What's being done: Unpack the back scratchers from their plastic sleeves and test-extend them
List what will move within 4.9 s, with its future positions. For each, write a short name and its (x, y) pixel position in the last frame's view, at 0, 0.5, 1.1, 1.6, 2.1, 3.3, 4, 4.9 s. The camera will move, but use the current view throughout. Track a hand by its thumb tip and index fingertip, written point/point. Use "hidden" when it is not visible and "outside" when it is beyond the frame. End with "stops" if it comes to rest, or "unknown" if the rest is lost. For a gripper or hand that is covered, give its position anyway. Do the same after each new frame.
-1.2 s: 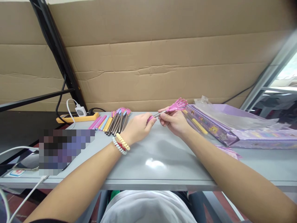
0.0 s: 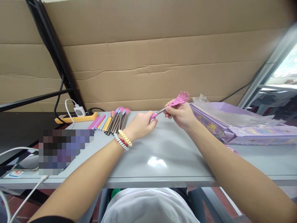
pink telescopic back scratcher: (168, 107) (176, 103) (169, 106) (163, 111) (164, 115) (162, 115) (163, 111) (181, 108)
pink handle grip: (153, 116) (150, 117) (145, 118) (148, 118) (148, 121) (146, 121) (144, 119) (150, 120)
left hand: (156, 119)/(152, 123) (152, 121)/(149, 124) (147, 120)/(144, 124) (148, 119)/(146, 123) (150, 122)/(145, 126) (151, 123)/(144, 126) (149, 122)/(142, 125) (153, 120)/(150, 125)
right hand: (164, 108)/(166, 108) (179, 98)/(182, 100) (175, 98)/(174, 102) (157, 114)/(159, 113) (160, 120)/(162, 116) (158, 118)/(159, 116) (158, 116)/(160, 111) (155, 114)/(154, 116)

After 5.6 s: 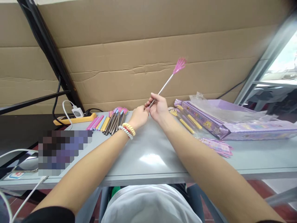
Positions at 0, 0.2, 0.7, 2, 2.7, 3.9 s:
pink telescopic back scratcher: (164, 86) (166, 96) (170, 96) (183, 93) (208, 80) (165, 110)
pink handle grip: (149, 114) (150, 113) (152, 118) (150, 118) (149, 119) (101, 114)
left hand: (148, 109)/(149, 114) (151, 114)/(152, 116) (160, 122)/(154, 122) (164, 119)/(148, 125) (155, 117)/(149, 124) (103, 118)/(99, 117)
right hand: (151, 93)/(154, 98) (151, 100)/(157, 104) (153, 101)/(162, 105) (165, 97)/(173, 101) (197, 81)/(195, 91) (161, 97)/(161, 114)

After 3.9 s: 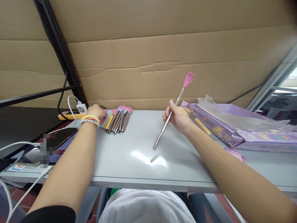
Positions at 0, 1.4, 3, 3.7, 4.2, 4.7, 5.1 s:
pink telescopic back scratcher: (172, 111) (189, 100) (159, 109) (158, 107) (157, 108) (156, 107) (152, 114)
left hand: (107, 115)/(103, 114) (156, 119)/(158, 119) (147, 112)/(136, 118) (144, 110)/(133, 112) (144, 110)/(134, 112) (142, 112)/(134, 115) (137, 113)/(130, 118)
right hand: (169, 97)/(168, 115) (174, 97)/(169, 109) (185, 102)/(187, 108) (184, 99)/(180, 105) (183, 100)/(179, 105) unknown

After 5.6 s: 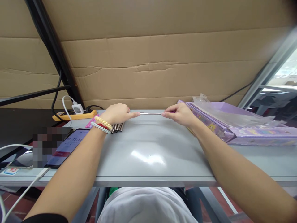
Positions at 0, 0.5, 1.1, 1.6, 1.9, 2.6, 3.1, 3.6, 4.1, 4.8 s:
pink telescopic back scratcher: (149, 114) (153, 117) (158, 117) (158, 115) (157, 115) (151, 114) (138, 102) (115, 107) (114, 114) (111, 115)
left hand: (140, 113)/(126, 120) (152, 117)/(137, 125) (156, 127)/(148, 131) (159, 127)/(152, 132) (158, 127)/(153, 129) (150, 121)/(148, 124) (137, 104)/(137, 108) (115, 110)/(113, 112) (114, 115)/(112, 114) (115, 111)/(108, 111)
right hand: (162, 113)/(167, 118) (156, 108)/(161, 118) (161, 104)/(165, 103) (152, 120)/(158, 127) (150, 119)/(156, 126) (148, 118)/(154, 128) (148, 120)/(152, 131) (149, 122)/(153, 132) (148, 123)/(154, 132) (148, 123)/(156, 132)

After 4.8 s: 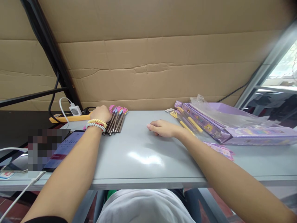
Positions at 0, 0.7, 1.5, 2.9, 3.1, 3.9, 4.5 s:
yellow back scratcher in clear plastic sleeve: (183, 124) (183, 124) (186, 128) (170, 125) (163, 126) (154, 133) (153, 133)
left hand: (113, 113)/(106, 113) (110, 116)/(105, 114) (147, 130)/(145, 128) (148, 132)/(145, 130) (148, 132)/(145, 131) (148, 132)/(145, 130) (149, 132)/(150, 127)
right hand: (146, 125)/(154, 134) (146, 126)/(155, 134) (171, 113)/(170, 115) (164, 123)/(165, 122) (159, 121)/(160, 121) (151, 132)/(153, 128) (151, 131)/(154, 124)

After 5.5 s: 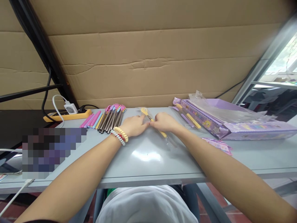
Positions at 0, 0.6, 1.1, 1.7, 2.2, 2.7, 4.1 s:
yellow back scratcher in clear plastic sleeve: (155, 123) (144, 110) (133, 105) (133, 104) (134, 105) (133, 104) (133, 101)
left hand: (150, 121)/(144, 118) (152, 112)/(148, 119) (138, 104)/(138, 108) (137, 103)/(137, 108) (139, 104)/(138, 109) (137, 103)/(137, 108) (141, 105)/(137, 101)
right hand: (151, 124)/(157, 127) (149, 118)/(152, 117) (152, 117)/(153, 108) (157, 115)/(157, 111) (156, 116)/(157, 114) (161, 114)/(157, 114) (153, 116)/(153, 116)

